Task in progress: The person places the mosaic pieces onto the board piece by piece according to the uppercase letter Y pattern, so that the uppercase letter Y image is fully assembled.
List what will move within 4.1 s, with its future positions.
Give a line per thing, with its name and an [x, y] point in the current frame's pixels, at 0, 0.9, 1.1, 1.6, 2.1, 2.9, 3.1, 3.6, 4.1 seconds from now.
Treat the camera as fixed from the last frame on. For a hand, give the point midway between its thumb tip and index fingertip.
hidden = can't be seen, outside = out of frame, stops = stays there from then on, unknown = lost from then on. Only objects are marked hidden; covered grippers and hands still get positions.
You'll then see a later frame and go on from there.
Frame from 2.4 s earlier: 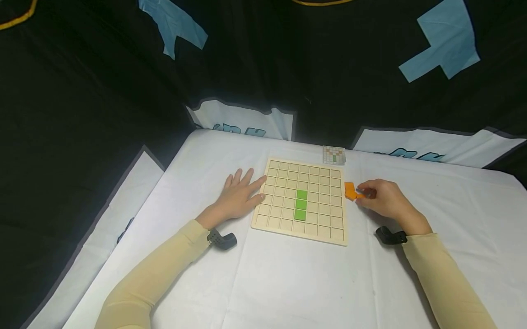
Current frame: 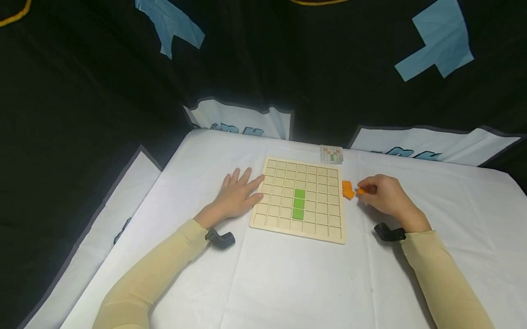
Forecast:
orange square mosaic tile: [361, 192] [331, 183] [322, 182] [302, 180] [293, 180] [290, 182] stops
right hand: [351, 192] [323, 183] [314, 182] [295, 180] [286, 180] stops

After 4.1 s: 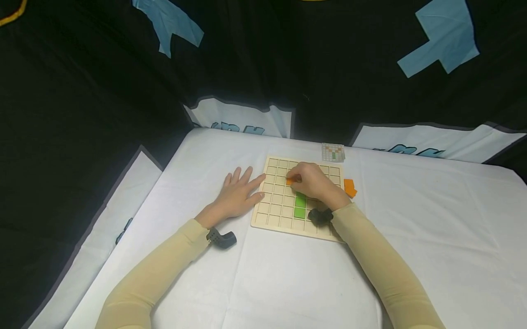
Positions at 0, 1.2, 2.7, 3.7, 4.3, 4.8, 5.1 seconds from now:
right hand: [283, 181] [300, 175] [344, 189] [341, 192] [343, 192] [341, 192] [337, 190]

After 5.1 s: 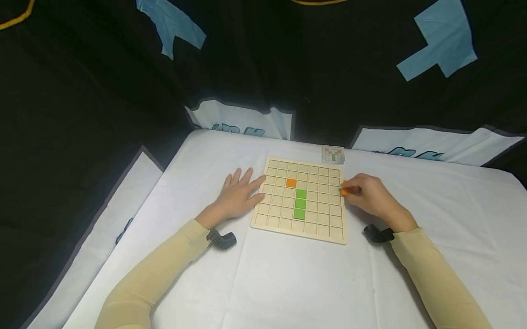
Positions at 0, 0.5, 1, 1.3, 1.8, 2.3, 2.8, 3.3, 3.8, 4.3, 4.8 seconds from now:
orange square mosaic tile: [344, 192] [333, 187] [322, 183] [313, 181] [301, 176] [288, 173] [283, 173] stops
right hand: [337, 191] [325, 187] [313, 183] [305, 181] [294, 177] [282, 174] [278, 176] [275, 175] [274, 173] [274, 173] [282, 169]

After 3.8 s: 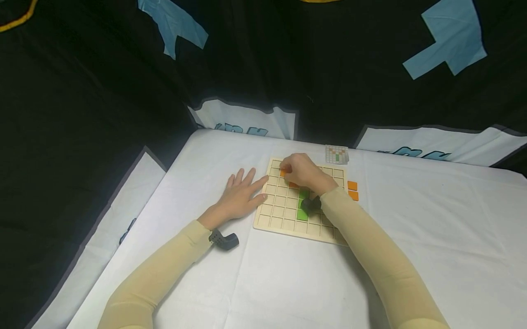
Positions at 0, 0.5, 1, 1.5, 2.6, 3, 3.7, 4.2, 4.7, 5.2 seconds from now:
right hand: [277, 173] [277, 173] [285, 169] [317, 169] [341, 182] stops

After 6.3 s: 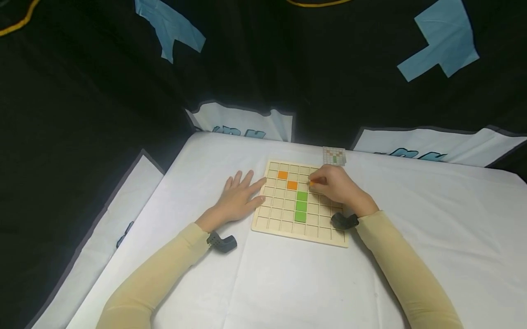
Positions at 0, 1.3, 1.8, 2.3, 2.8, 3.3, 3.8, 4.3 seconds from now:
right hand: [304, 182] [303, 186] [304, 186] [304, 185] [318, 186] [336, 192] [339, 195] [341, 198]

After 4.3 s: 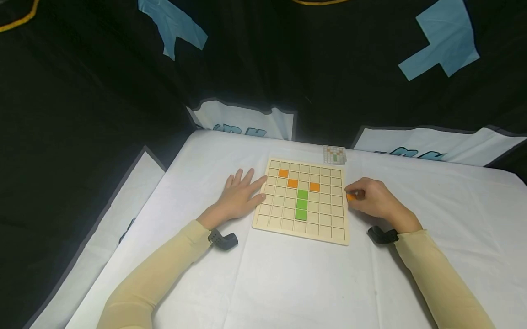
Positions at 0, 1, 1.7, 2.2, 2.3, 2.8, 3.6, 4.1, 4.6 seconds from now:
orange square mosaic tile: [351, 197] [351, 196] [350, 196] [347, 190] [345, 189] [334, 184] [324, 180] [324, 180] hidden
right hand: [341, 196] [341, 195] [341, 195] [338, 189] [336, 188] [323, 183] [316, 181] [316, 179] unknown

